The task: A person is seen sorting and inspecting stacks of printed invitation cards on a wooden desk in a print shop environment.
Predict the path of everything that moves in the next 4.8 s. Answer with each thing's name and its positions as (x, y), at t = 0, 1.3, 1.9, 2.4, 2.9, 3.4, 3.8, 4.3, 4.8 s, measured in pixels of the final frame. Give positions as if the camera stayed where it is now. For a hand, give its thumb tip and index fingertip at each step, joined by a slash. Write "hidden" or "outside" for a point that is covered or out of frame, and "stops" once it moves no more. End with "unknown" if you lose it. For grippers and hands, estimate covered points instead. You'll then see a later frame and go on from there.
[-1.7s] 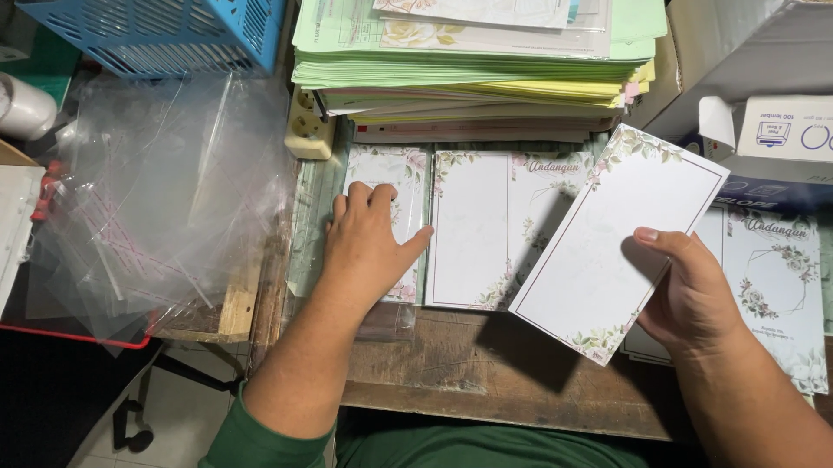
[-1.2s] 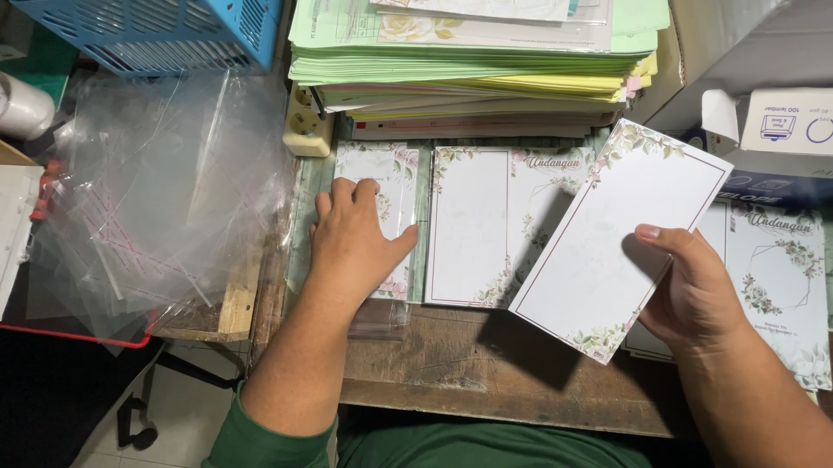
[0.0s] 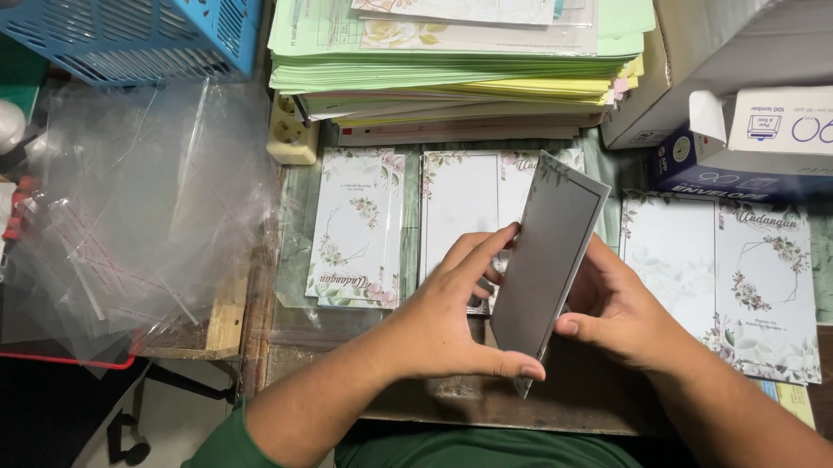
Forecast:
floral invitation card: (547, 269) (541, 396) (541, 396) (531, 394) (528, 383) (529, 317) (683, 177) (672, 182) (569, 207)
left hand: (537, 371)/(517, 225) (436, 241)/(417, 235) (438, 239)/(413, 232) (428, 232)/(411, 199) (429, 229)/(422, 196) (411, 238)/(458, 227) (503, 335)/(520, 299) (501, 322)/(517, 299) (508, 288)/(497, 219)
right hand: (556, 322)/(543, 225) (587, 247)/(587, 220) (585, 248)/(589, 215) (541, 433)/(525, 357) (537, 418)/(493, 393) (624, 337)/(606, 300) (679, 230)/(702, 191) (672, 234)/(689, 192) (603, 256)/(624, 216)

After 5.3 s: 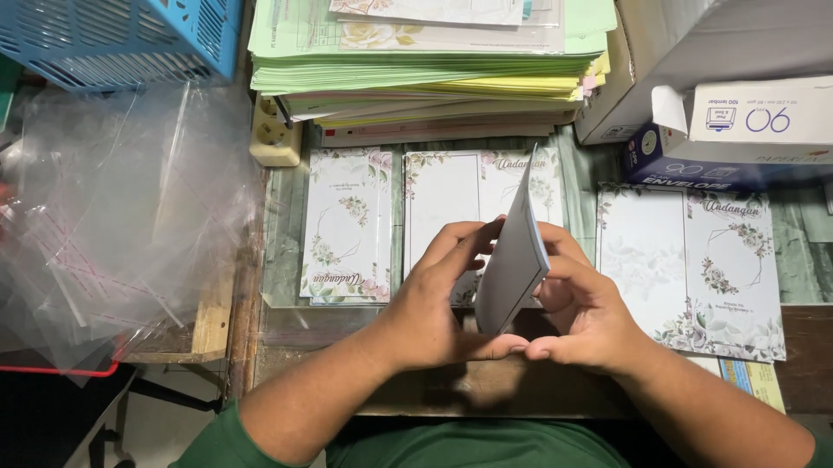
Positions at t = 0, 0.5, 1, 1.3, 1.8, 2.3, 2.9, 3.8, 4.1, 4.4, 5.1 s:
floral invitation card: (515, 257) (545, 300) (546, 310) (558, 293) (539, 237) (529, 218) (504, 246) (507, 183) (498, 186) (508, 177) (512, 248)
left hand: (525, 349)/(503, 218) (521, 376)/(517, 239) (512, 391)/(508, 242) (503, 368)/(454, 217) (430, 231)/(418, 263) (422, 220)/(414, 246) (418, 212)/(392, 249) (412, 218)/(386, 256) (411, 220)/(388, 255) (405, 212)/(377, 251) (419, 236)/(376, 265)
right hand: (527, 355)/(526, 280) (527, 318)/(534, 225) (546, 300)/(537, 239) (576, 289)/(595, 265) (640, 216)/(631, 244) (645, 207)/(634, 231) (606, 212)/(615, 252) (603, 221)/(623, 259) (590, 226)/(603, 260) (600, 219)/(618, 260) (612, 235)/(640, 273)

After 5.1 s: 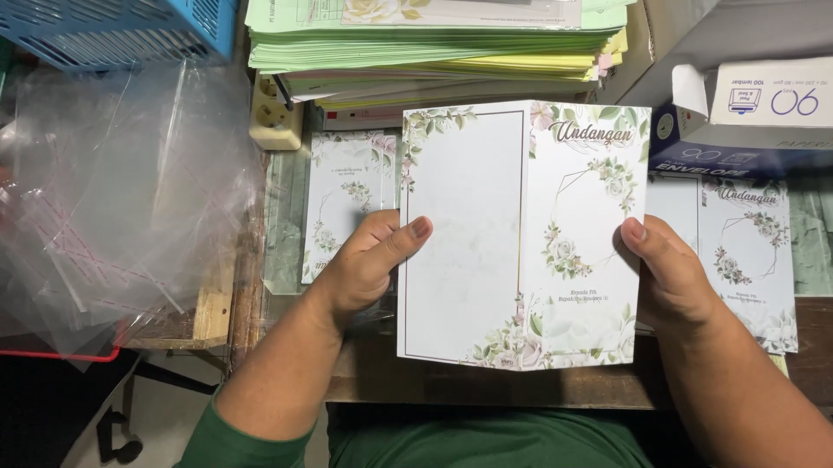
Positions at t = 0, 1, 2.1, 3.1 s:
floral invitation card: (522, 237) (512, 254) (506, 193) (496, 211)
left hand: (427, 224)/(381, 253) (435, 225)/(374, 257) (434, 210)/(410, 227) (436, 235)/(414, 198)
right hand: (626, 224)/(654, 264) (610, 219)/(622, 253) (585, 217)/(603, 177) (563, 225)/(580, 172)

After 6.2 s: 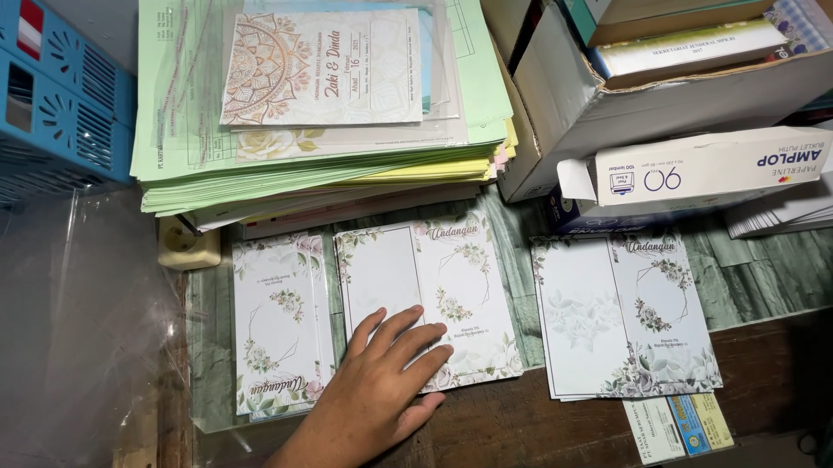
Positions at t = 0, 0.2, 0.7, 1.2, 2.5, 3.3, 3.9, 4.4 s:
floral invitation card: (427, 303) (427, 302) (427, 304) (417, 313) (421, 314) (423, 315) (420, 314) (419, 321)
left hand: (440, 397)/(447, 355) (442, 396)/(447, 352) (440, 396)/(442, 350) (433, 400)/(430, 356) (438, 396)/(435, 357) (438, 397)/(436, 357) (435, 401)/(434, 358) (355, 311)/(313, 262)

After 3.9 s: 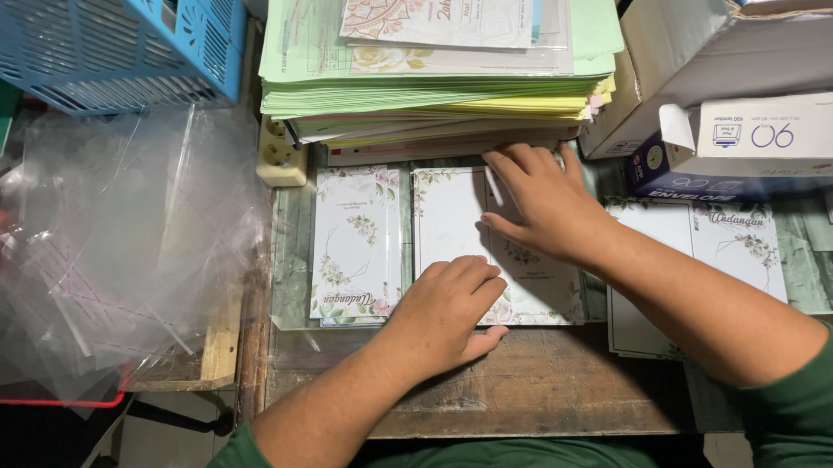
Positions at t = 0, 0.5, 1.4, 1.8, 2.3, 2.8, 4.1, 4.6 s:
left hand: (498, 327)/(503, 287) (449, 216)/(403, 179) (449, 219)/(416, 182) (504, 295)/(455, 206) (439, 240)/(404, 186) (475, 273)/(435, 207) (508, 342)/(507, 307) (445, 252)/(414, 217)
right hand: (489, 218)/(489, 158) (575, 231)/(586, 169) (569, 244)/(572, 176) (575, 246)/(576, 178) (580, 257)/(570, 214) (572, 267)/(562, 224) (566, 255)/(561, 214) (567, 253)/(572, 222)

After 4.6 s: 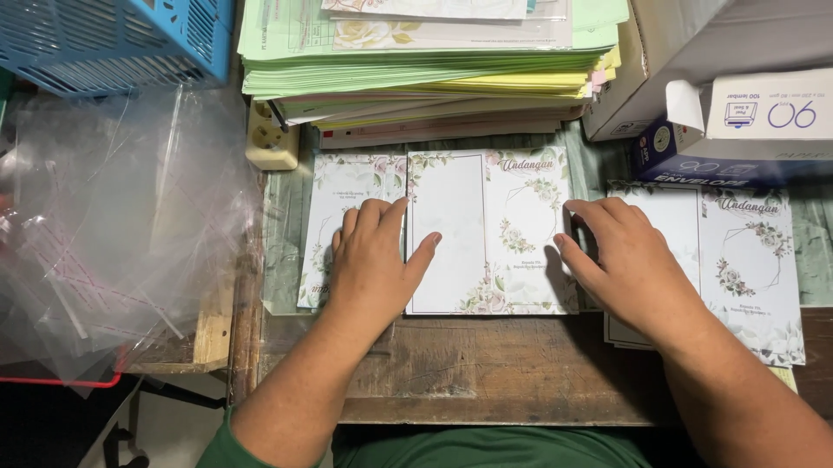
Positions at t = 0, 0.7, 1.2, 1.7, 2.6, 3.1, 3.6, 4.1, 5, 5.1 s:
floral invitation card: (488, 231) (490, 231) (491, 236) (514, 220) (540, 197) (522, 199) (493, 228) (489, 228) stops
left hand: (434, 238)/(404, 201) (430, 242)/(411, 206) (414, 239)/(399, 186) (409, 220)/(407, 212) (464, 274)/(455, 259) (411, 242)/(395, 229) (420, 232)/(399, 164) (415, 235)/(404, 173) (468, 348)/(491, 258) (467, 334)/(489, 259)
right hand: (561, 240)/(568, 208) (562, 241)/(563, 209) (558, 243)/(563, 205) (571, 231)/(613, 159) (551, 254)/(566, 235) (620, 227)/(639, 201) (552, 246)/(574, 177) (546, 245)/(556, 197) (513, 314)/(500, 236) (512, 322)/(498, 249)

